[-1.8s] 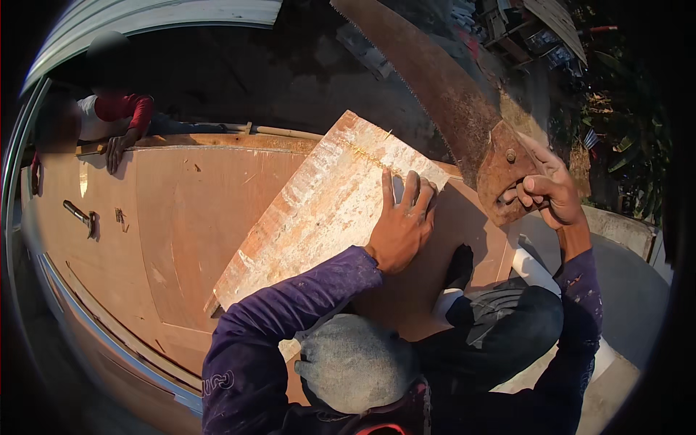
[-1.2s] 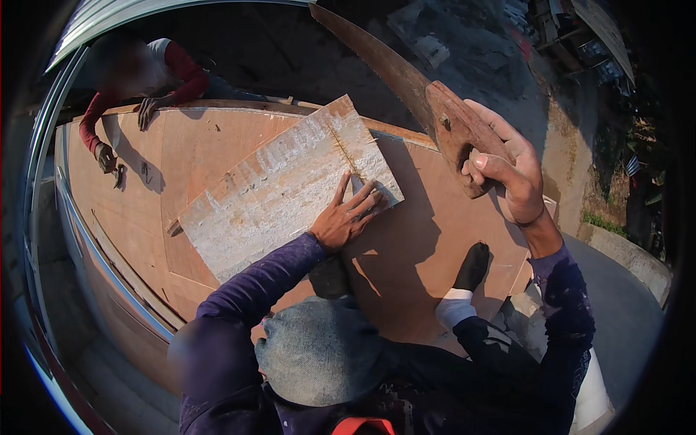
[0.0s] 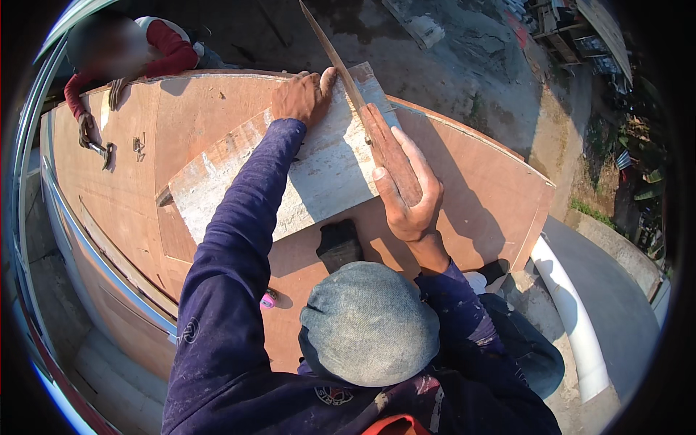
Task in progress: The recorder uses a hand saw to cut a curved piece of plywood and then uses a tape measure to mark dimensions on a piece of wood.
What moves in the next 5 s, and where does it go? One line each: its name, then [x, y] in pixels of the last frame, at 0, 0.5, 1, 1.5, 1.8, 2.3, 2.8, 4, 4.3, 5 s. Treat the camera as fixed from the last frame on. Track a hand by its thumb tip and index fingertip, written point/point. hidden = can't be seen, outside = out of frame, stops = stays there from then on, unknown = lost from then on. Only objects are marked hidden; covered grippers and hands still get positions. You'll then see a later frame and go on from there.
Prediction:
rusty hand saw with wooden handle: [361, 107] [367, 124] [373, 108] [372, 126] [373, 100] [372, 125] [393, 174] [412, 128] [380, 151] [278, 168]
white-stained plywood board with batten: [294, 169] [298, 169] [302, 162] [299, 164] [307, 162] [298, 162] [288, 163] [265, 167] [266, 156] [123, 183]
left hand: [335, 70]/[318, 87] [337, 69]/[319, 88] [344, 66]/[327, 85] [339, 67]/[318, 88] [350, 66]/[328, 87] [336, 64]/[315, 83] [328, 64]/[304, 76] [356, 111]/[325, 78] [285, 54]/[268, 29] [25, 158]/[26, 141]
right hand: [380, 173]/[395, 134] [391, 197]/[403, 161] [399, 169]/[412, 127] [404, 206]/[417, 165] [402, 170]/[415, 128] [401, 203]/[414, 160] [421, 262]/[436, 222] [417, 209]/[414, 179] [399, 244]/[384, 225] [261, 261]/[232, 210]

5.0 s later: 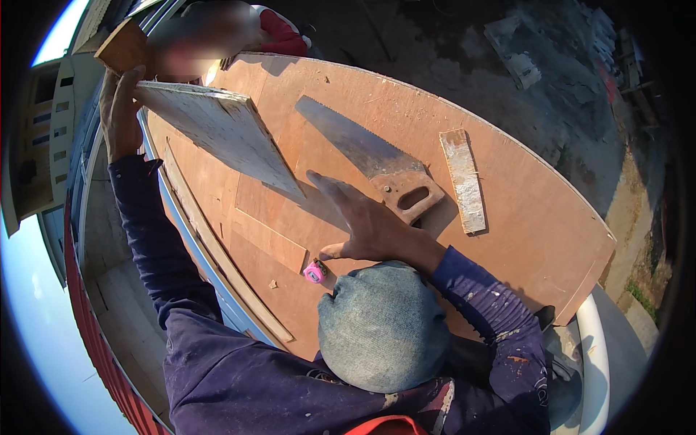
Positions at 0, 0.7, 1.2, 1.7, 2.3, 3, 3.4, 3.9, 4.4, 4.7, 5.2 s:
white-stained plywood board with batten: [217, 130] [240, 165] [290, 202] [273, 216] [273, 216] [286, 203] [288, 236] [259, 210] [264, 216] stops
pink and teal tape measure: [315, 272] [315, 272] [315, 272] [323, 273] [316, 257] [358, 239] [380, 221] [352, 245] [319, 299] [305, 303] [303, 308]
left hand: [134, 69]/[137, 58] [124, 248]/[139, 224] [246, 272]/[266, 264] [342, 265]/[321, 267] [317, 256]/[324, 258] [279, 277]/[260, 267] [317, 314]/[310, 317] [318, 262]/[303, 273] [337, 293]/[331, 287] [321, 295]/[315, 290] [321, 301]/[313, 291]
right hand: [328, 230]/[316, 175] [300, 174]/[302, 162] [359, 260]/[348, 247] [342, 271]/[339, 252] [338, 254]/[331, 240] [352, 229]/[364, 220] [379, 207]/[387, 205] [354, 226]/[358, 235] [328, 280]/[334, 278] [309, 278]/[319, 278] [303, 265]/[314, 264]

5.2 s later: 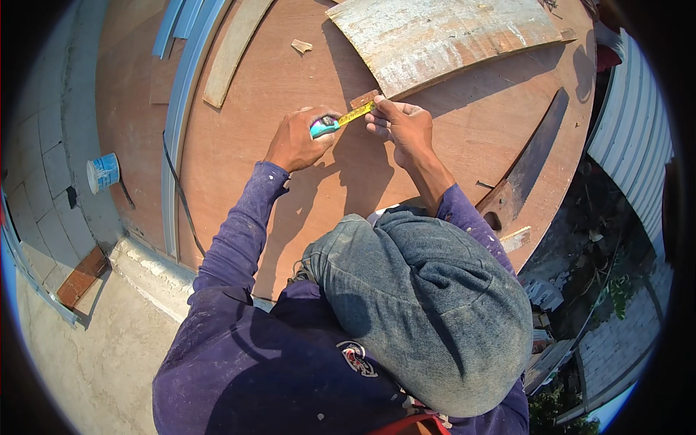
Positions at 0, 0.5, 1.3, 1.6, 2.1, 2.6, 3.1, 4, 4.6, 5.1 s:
white-stained plywood board with batten: [446, 35] [446, 35] [449, 24] [526, 74] hidden hidden hidden hidden hidden hidden
pink and teal tape measure: [323, 127] [324, 127] [478, 200] [483, 199] [426, 404] [341, 342] [345, 335] [345, 323] [345, 346] [345, 346]
left hand: [331, 136]/[337, 117] [330, 137]/[336, 117] [363, 110]/[349, 73] [479, 187]/[479, 177] [538, 348]/[533, 347] [462, 325]/[462, 319] [449, 328]/[451, 322] [441, 330]/[448, 324] stops
right hand: [378, 96]/[379, 107] [377, 97]/[378, 108] [483, 170]/[478, 167] [456, 207]/[503, 183] [421, 382]/[415, 380] [334, 320]/[330, 317] [338, 318]/[335, 311] [340, 301]/[338, 303] [345, 339]/[357, 338] [345, 340]/[361, 343]

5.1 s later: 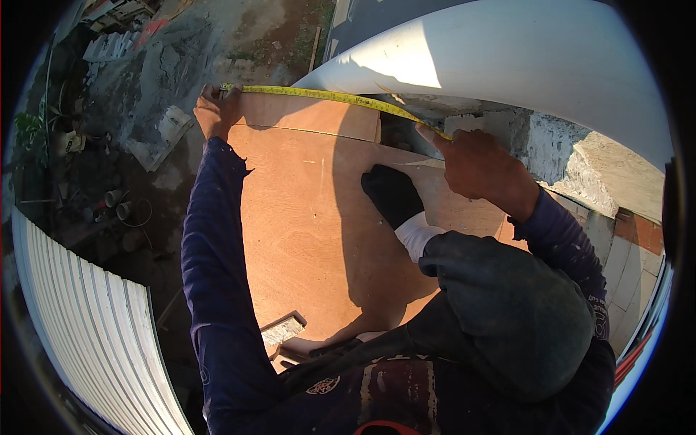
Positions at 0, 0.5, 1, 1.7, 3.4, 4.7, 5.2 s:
pink and teal tape measure: [461, 150] [438, 165] [431, 167] [428, 168] [431, 170] [396, 206] [190, 309]
left hand: [238, 85]/[225, 93] [240, 84]/[224, 91] [252, 88]/[215, 90] [253, 89]/[211, 90] [236, 99]/[219, 95] [126, 246]/[139, 243] [314, 405]/[319, 403]
right hand: [457, 165]/[425, 122] [418, 147]/[411, 113] [411, 146]/[408, 112] [410, 150]/[406, 112] [411, 151]/[406, 116] [413, 172]/[369, 121] [205, 318]/[206, 296]

